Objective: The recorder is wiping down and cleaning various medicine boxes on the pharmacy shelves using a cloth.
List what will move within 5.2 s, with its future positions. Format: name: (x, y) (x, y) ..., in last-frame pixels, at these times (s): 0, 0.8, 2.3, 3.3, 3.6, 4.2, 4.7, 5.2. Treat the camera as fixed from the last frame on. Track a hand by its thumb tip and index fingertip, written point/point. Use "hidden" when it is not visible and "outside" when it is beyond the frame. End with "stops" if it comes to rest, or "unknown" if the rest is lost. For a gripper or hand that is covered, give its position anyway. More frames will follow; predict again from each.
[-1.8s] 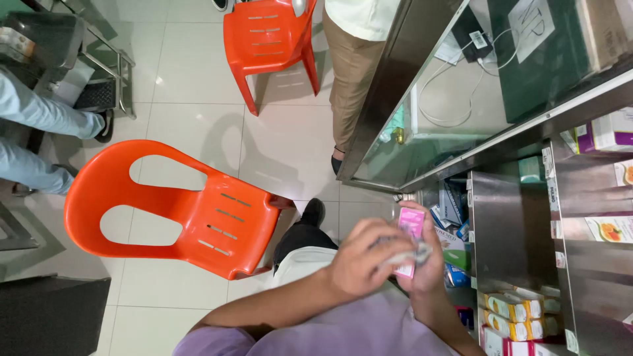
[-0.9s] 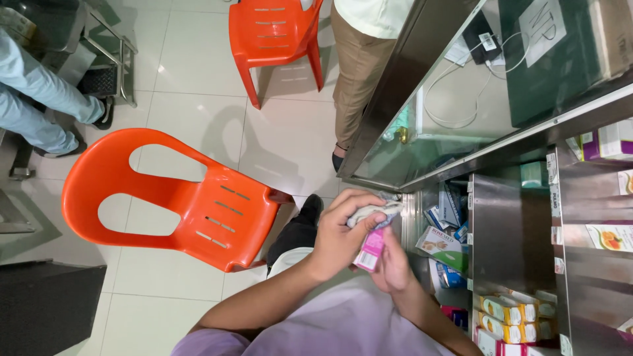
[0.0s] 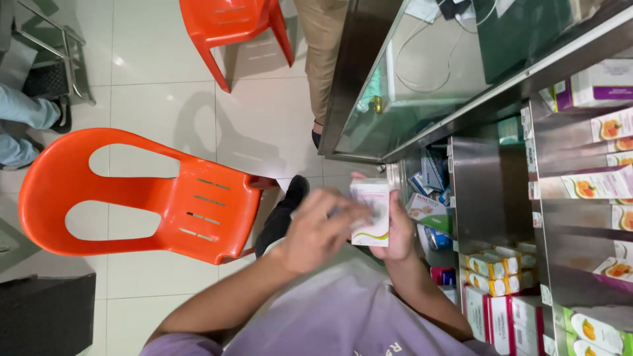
blue and white cloth: (354, 215) (382, 232) (295, 205) (319, 231) (290, 205) (310, 223) (283, 205) (267, 196)
pink and white paracetamol box: (370, 212) (367, 217) (315, 209) (314, 202) (310, 221) (310, 208) (307, 219) (318, 212)
left hand: (364, 221)/(369, 212) (379, 245)/(383, 224) (303, 213)/(304, 200) (327, 231)/(328, 220) (295, 210)/(296, 197) (316, 225)/(317, 213) (289, 207)/(289, 193) (278, 196)/(272, 179)
right hand: (396, 191)/(357, 173) (390, 202)/(351, 185) (329, 186)/(297, 173) (334, 178)/(301, 162) (321, 200)/(294, 180) (327, 182)/(294, 172) (316, 194)/(290, 179) (320, 209)/(309, 196)

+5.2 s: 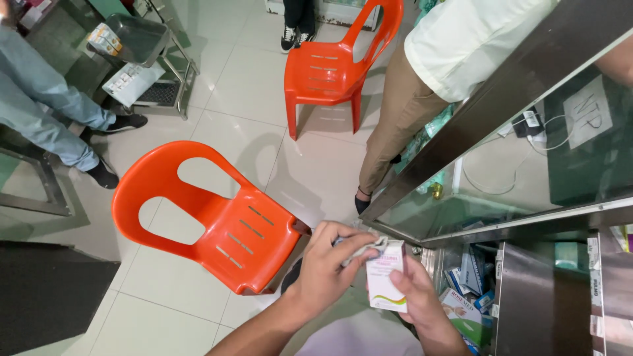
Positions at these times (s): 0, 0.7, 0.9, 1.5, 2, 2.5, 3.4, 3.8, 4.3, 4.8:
blue and white cloth: (364, 248) (368, 254) (387, 275) (370, 259) (360, 247) (392, 263) (399, 269) (400, 267) (384, 259) (372, 264)
pink and white paracetamol box: (387, 276) (381, 262) (379, 255) (380, 267) (382, 262) (387, 278) (391, 264) (395, 253) (382, 264) (376, 249)
left hand: (374, 251)/(375, 235) (372, 256)/(374, 244) (389, 274)/(394, 265) (374, 260)/(378, 247) (366, 249)/(367, 235) (398, 275)/(400, 262) (400, 273)/(404, 264) (399, 272)/(404, 257) (386, 263)/(391, 257) (379, 268)/(381, 254)
right hand: (392, 275)/(378, 257) (372, 268)/(370, 238) (371, 263)/(369, 235) (367, 266)/(365, 243) (364, 272)/(367, 247) (393, 256)/(374, 235) (405, 243)/(375, 231) (407, 235)/(386, 239) (393, 240)/(368, 254) (390, 235)/(356, 224)

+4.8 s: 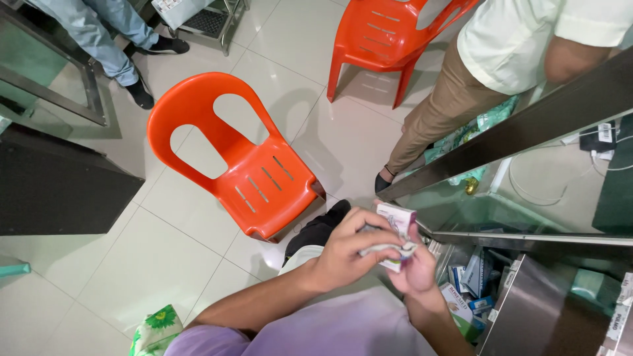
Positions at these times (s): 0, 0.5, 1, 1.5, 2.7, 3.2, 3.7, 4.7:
blue and white cloth: (390, 249) (412, 256) (414, 257) (419, 265) outside outside hidden outside
pink and white paracetamol box: (394, 234) (398, 235) (400, 237) (395, 250) outside hidden hidden hidden
left hand: (397, 254)/(401, 241) (414, 264)/(417, 252) (410, 264)/(420, 253) (412, 278)/(421, 266) outside outside unknown
right hand: (412, 224)/(378, 205) (422, 228)/(389, 202) (426, 228)/(399, 202) (424, 244)/(397, 217) outside unknown

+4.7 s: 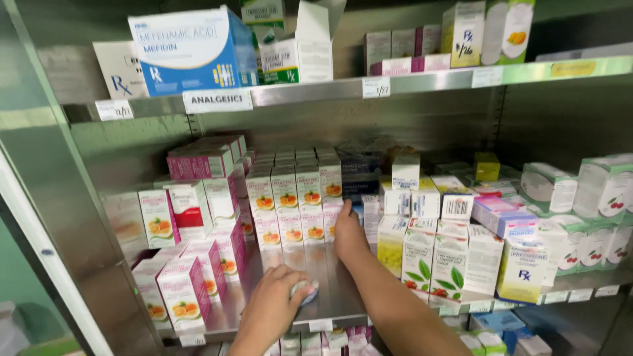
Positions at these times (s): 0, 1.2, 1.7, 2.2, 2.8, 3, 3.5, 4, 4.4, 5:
blue and white cloth: (305, 292) outside outside outside outside outside outside outside outside outside
left hand: (312, 289)/(309, 283) outside outside outside outside outside outside outside outside outside
right hand: (343, 237)/(349, 200) outside outside outside outside outside outside outside outside outside

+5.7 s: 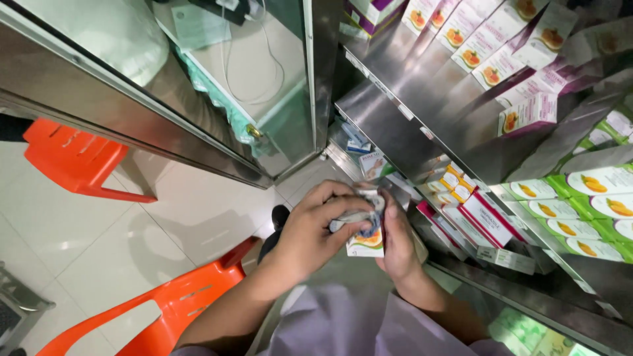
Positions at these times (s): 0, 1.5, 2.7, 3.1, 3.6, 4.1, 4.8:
blue and white cloth: (360, 217) (394, 177) (445, 216) (435, 188) (417, 194) (453, 214) (432, 177)
pink and white paracetamol box: (366, 224) (399, 205) (441, 210) (414, 211) (409, 211) (441, 200) (414, 205)
left hand: (368, 223)/(372, 204) (396, 189)/(408, 176) (442, 228)/(460, 204) (421, 191)/(446, 184) (413, 199)/(440, 187) (445, 226)/(468, 224) (421, 181)/(441, 175)
right hand: (395, 205)/(371, 182) (432, 197)/(413, 174) (485, 217)/(462, 176) (448, 201)/(428, 183) (443, 201)/(420, 182) (494, 211)/(465, 172) (454, 208)/(432, 179)

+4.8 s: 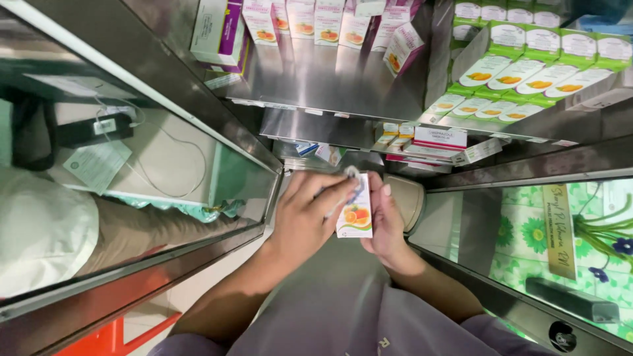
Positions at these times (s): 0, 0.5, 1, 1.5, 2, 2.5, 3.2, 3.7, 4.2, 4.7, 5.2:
blue and white cloth: (350, 186) (352, 191) (359, 187) (373, 188) (379, 185) (388, 193) (391, 224) (379, 212) (372, 226) (397, 220) (396, 223)
pink and white paracetamol box: (355, 206) (359, 213) (355, 213) (367, 211) (371, 208) (374, 213) (396, 205) (384, 202) (383, 188) (387, 192) (385, 192)
left hand: (344, 193)/(356, 182) (350, 199)/(357, 192) (356, 197)/(365, 187) (366, 199)/(381, 191) (370, 204)/(388, 197) (381, 209)/(398, 203) (387, 240)/(395, 233) (371, 218)/(382, 215) (370, 230)/(380, 223) (396, 225)/(407, 214) (394, 228)/(403, 220)
right hand: (387, 191)/(357, 175) (390, 192)/(363, 176) (383, 190)/(354, 170) (402, 193)/(368, 172) (404, 192)/(372, 172) (410, 205)/(370, 199) (437, 196)/(397, 183) (436, 198)/(391, 177) (399, 176)/(384, 172) (405, 178)/(369, 166) (400, 179)/(383, 165)

